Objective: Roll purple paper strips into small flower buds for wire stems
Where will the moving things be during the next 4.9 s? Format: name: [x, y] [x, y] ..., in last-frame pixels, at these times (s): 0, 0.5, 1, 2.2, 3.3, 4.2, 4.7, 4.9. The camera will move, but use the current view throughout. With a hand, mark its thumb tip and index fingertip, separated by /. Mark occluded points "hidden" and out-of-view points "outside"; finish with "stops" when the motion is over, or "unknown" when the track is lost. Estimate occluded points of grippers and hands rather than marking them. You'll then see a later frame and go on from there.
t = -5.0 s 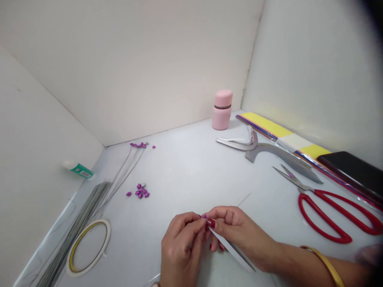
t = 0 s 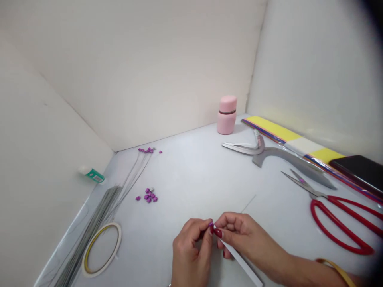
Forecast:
left hand: [209, 229]/[216, 228] [208, 230]/[214, 220] [214, 228]/[214, 231] [211, 229]/[213, 229] [213, 228]/[213, 227] [208, 232]/[215, 227] [213, 232]/[222, 226] [213, 229]/[218, 222]
right hand: [213, 230]/[217, 236] [214, 225]/[213, 232] [218, 227]/[219, 235] [214, 229]/[217, 234] [216, 227]/[217, 232] [215, 227]/[218, 235] [215, 223]/[216, 230] [217, 222]/[216, 232]

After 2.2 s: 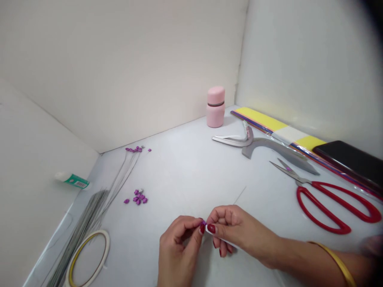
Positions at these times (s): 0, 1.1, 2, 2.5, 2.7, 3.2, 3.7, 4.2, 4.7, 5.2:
left hand: [202, 227]/[204, 227] [204, 226]/[205, 225] [199, 231]/[206, 225] [204, 231]/[213, 224] [203, 228]/[209, 220] [206, 231]/[210, 223] [206, 228]/[209, 224] [203, 220]/[201, 220] [200, 231]/[207, 228] [204, 230]/[207, 220]
right hand: [205, 228]/[209, 232] [206, 225]/[208, 230] [205, 225]/[210, 233] [206, 221]/[207, 228] [207, 221]/[207, 230] [209, 220]/[211, 232] [207, 221]/[211, 231] [205, 229]/[207, 238] [205, 227]/[208, 236] [206, 225]/[207, 234]

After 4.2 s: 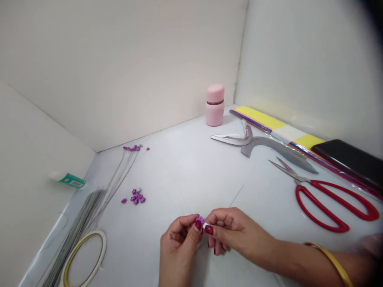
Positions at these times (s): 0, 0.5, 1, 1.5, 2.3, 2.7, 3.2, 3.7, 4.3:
left hand: [202, 220]/[199, 220] [199, 231]/[206, 228] [203, 230]/[206, 220] [205, 231]/[204, 218] [203, 224]/[204, 226] [202, 223]/[204, 227] [199, 232]/[209, 223] [199, 225]/[205, 218] [204, 230]/[207, 224]

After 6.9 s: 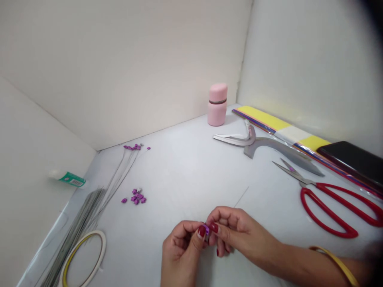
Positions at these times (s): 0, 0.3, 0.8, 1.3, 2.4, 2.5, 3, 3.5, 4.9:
purple paper strip bud on a wire stem: [207, 230] [208, 230] [209, 235] [203, 241] [191, 250] [191, 251] [190, 251] [190, 245] [188, 244]
left hand: [207, 228]/[207, 232] [206, 228]/[210, 230] [208, 241]/[216, 230] [200, 244]/[204, 233] [190, 249]/[191, 253] [190, 249]/[192, 251] [191, 258]/[193, 247] [190, 249]/[192, 244] [191, 248]/[189, 234]
right hand: [208, 229]/[210, 234] [206, 231]/[214, 235] [207, 236]/[214, 240] [200, 253]/[211, 253] [192, 250]/[195, 257] [190, 249]/[194, 255] [187, 247]/[195, 252] [187, 245]/[197, 249] [189, 248]/[193, 243]

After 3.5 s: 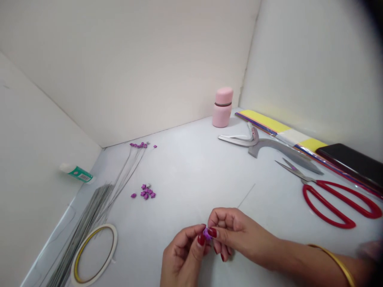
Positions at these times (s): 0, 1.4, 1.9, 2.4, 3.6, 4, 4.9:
left hand: [208, 236]/[207, 233] [209, 235]/[203, 224] [208, 235]/[203, 226] [209, 235]/[204, 229] [209, 236]/[207, 232] stops
right hand: [206, 232]/[212, 238] [208, 234]/[209, 231] [208, 234]/[210, 230] [209, 236]/[211, 231] [209, 235]/[212, 233] [210, 234]/[212, 232] [211, 238]/[213, 233]

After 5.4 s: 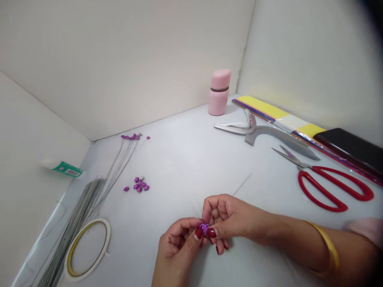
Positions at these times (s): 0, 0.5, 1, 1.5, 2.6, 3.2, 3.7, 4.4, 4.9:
left hand: [203, 228]/[202, 224] [203, 227]/[203, 224] [202, 227]/[201, 224] [198, 237]/[204, 227] [198, 237]/[206, 226] [201, 239]/[209, 228] [207, 239]/[209, 230] [208, 237]/[208, 229] [208, 240]/[209, 233]
right hand: [207, 233]/[207, 225] [207, 235]/[207, 224] [208, 235]/[206, 225] [212, 234]/[206, 225] [207, 230]/[206, 225] [206, 232]/[207, 224] [208, 234]/[205, 220] [206, 223]/[204, 221] [205, 230]/[202, 219]

